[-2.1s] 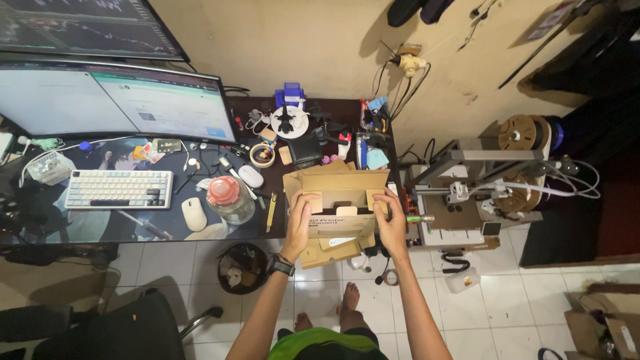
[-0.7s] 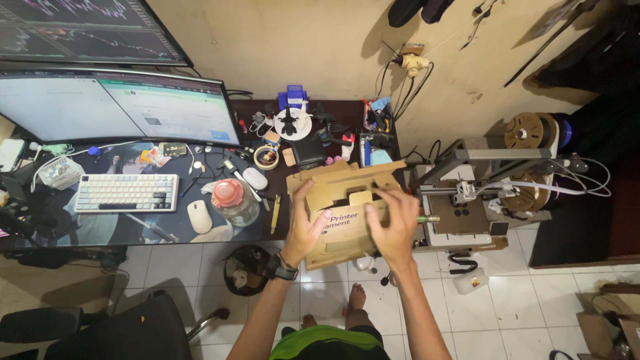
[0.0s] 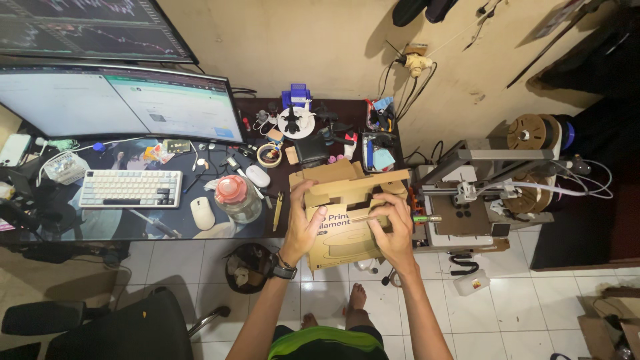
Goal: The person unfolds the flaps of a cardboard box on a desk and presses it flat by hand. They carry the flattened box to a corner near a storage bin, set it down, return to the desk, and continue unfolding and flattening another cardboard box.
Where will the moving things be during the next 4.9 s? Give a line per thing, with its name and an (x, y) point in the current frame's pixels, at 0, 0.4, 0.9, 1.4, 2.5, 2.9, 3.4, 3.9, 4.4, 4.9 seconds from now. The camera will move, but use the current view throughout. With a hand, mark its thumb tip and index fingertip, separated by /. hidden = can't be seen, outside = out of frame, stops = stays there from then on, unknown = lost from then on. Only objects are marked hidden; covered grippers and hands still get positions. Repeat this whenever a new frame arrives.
brown cardboard 3D printer filament box: (348, 218) (350, 219) (354, 219) (354, 220) (350, 234) (350, 237) (348, 234) (349, 241) (358, 221) (360, 214)
left hand: (323, 208)/(311, 182) (334, 217)/(323, 195) (332, 212)/(328, 197) (327, 225)/(335, 210) (312, 226)/(308, 214) (315, 227)/(313, 213) (310, 220)/(308, 210) (308, 211)/(308, 203) (345, 228)/(344, 212) (351, 235)/(349, 231)
right hand: (370, 218)/(375, 215) (365, 223)/(372, 199) (356, 229)/(369, 230) (355, 227)/(364, 226) (398, 214)/(405, 184) (388, 216)/(400, 187) (392, 219)/(397, 188) (387, 226)/(393, 213) (379, 235)/(382, 222) (400, 239)/(394, 224)

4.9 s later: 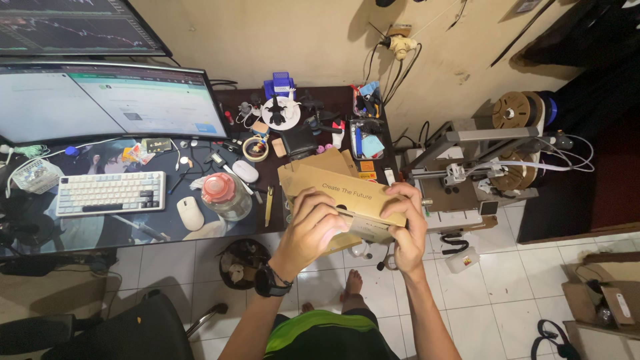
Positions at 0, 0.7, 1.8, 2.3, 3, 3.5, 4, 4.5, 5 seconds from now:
brown cardboard 3D printer filament box: (350, 208) (357, 211) (342, 201) (337, 202) (333, 200) (355, 177) (344, 183) (344, 191) (342, 176)
left hand: (342, 229)/(340, 226) (342, 218)/(343, 206) (320, 216)/(294, 172) (316, 223)/(297, 177) (288, 185)/(272, 163) (315, 196)/(329, 190) (337, 191)/(297, 176) (325, 180)/(310, 158) (315, 182)/(300, 167)
right hand: (392, 230)/(385, 215) (377, 220)/(386, 211) (365, 201)/(367, 192) (358, 213)/(365, 194) (413, 204)/(423, 178) (378, 211)/(387, 182) (359, 167)/(355, 164) (378, 206)/(381, 189) (366, 172)/(379, 154)

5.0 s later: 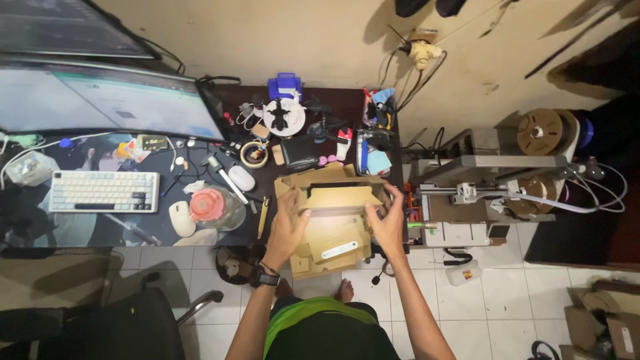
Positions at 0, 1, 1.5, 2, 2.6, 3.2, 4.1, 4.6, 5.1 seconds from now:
left hand: (309, 212)/(295, 192) (308, 212)/(303, 195) (315, 218)/(312, 201) (316, 218)/(314, 201) (315, 219)/(313, 202) (313, 219)/(303, 204) (301, 203)/(296, 202) (312, 213)/(300, 194) (305, 212)/(299, 197)
right hand: (367, 203)/(385, 183) (359, 205)/(357, 189) (351, 212)/(352, 190) (351, 213)/(353, 186) (345, 214)/(348, 190) (329, 221)/(330, 206) (319, 218)/(321, 204) (312, 234)/(308, 211) (387, 200)/(390, 187)

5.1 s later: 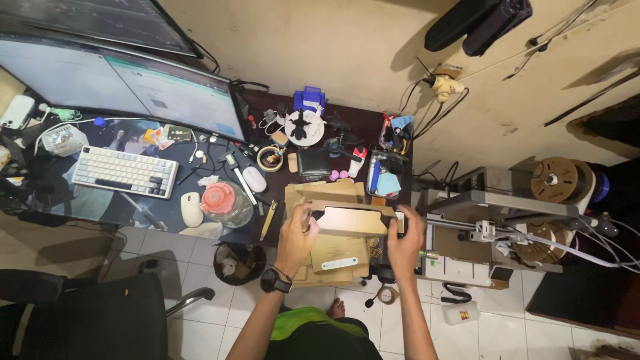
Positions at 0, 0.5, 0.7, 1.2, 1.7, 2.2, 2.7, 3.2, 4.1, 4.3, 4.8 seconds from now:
left hand: (314, 220)/(311, 204) (317, 215)/(315, 212) (319, 216)/(317, 206) (326, 238)/(321, 207) (328, 229)/(324, 220) (328, 230)/(324, 221) (328, 229)/(324, 217) (326, 233)/(325, 217) (317, 221)/(315, 201) (318, 216)/(318, 202) (316, 209)/(319, 200)
right hand: (395, 220)/(400, 208) (389, 221)/(388, 215) (383, 223)/(389, 213) (380, 229)/(381, 209) (368, 229)/(375, 217) (373, 234)/(374, 222) (372, 232)/(378, 220) (373, 234)/(377, 221) (376, 233)/(373, 228) (355, 237)/(355, 227) (341, 229)/(348, 205)

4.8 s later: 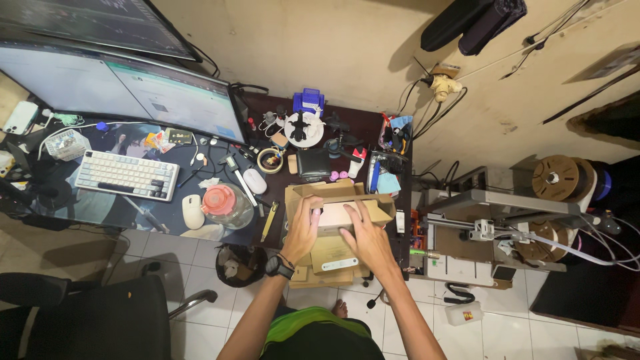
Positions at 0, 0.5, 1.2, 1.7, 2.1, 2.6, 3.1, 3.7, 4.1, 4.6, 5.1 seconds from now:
brown cardboard 3D printer filament box: (346, 214) (345, 214) (348, 215) (349, 217) (350, 216) (350, 216) (354, 216) stops
left hand: (317, 209)/(319, 200) (318, 206)/(321, 200) (323, 226)/(321, 212) (318, 226)/(324, 217) (320, 223)/(323, 215) (311, 215)/(319, 218) (322, 216)/(323, 221) (329, 218)/(321, 220) stops
right hand: (341, 229)/(348, 205) (345, 227)/(357, 216) (347, 229)/(358, 220) (349, 230)/(360, 221) (349, 229)/(359, 212) (351, 229)/(362, 217) (351, 230)/(359, 221) (350, 221)/(359, 222) (352, 225)/(360, 225) (350, 233)/(361, 231) (396, 235)/(396, 211)

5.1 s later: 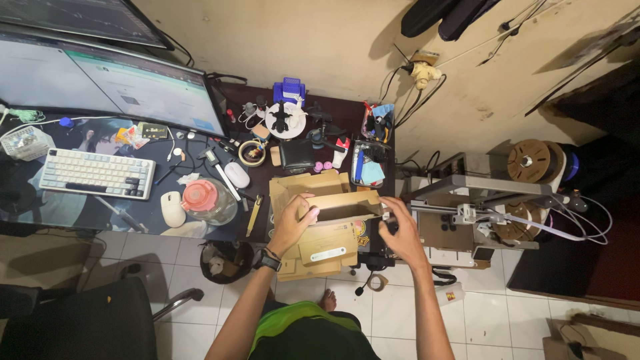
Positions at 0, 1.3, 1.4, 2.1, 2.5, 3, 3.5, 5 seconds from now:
brown cardboard 3D printer filament box: (344, 210) (341, 214) (341, 214) (340, 218) (337, 220) (337, 224) stops
left hand: (316, 211)/(305, 212) (317, 215)/(307, 213) (317, 217)/(307, 214) (312, 222)/(310, 218) (309, 225)/(310, 224) (311, 229)/(312, 229) (312, 230)/(309, 220) (320, 244)/(324, 241)
right hand: (382, 223)/(381, 200) (376, 213)/(370, 205) (374, 211)/(370, 208) (376, 231)/(376, 213) (374, 230)/(368, 216) (373, 226)/(368, 220) (370, 224)/(368, 221) (364, 233)/(369, 228)

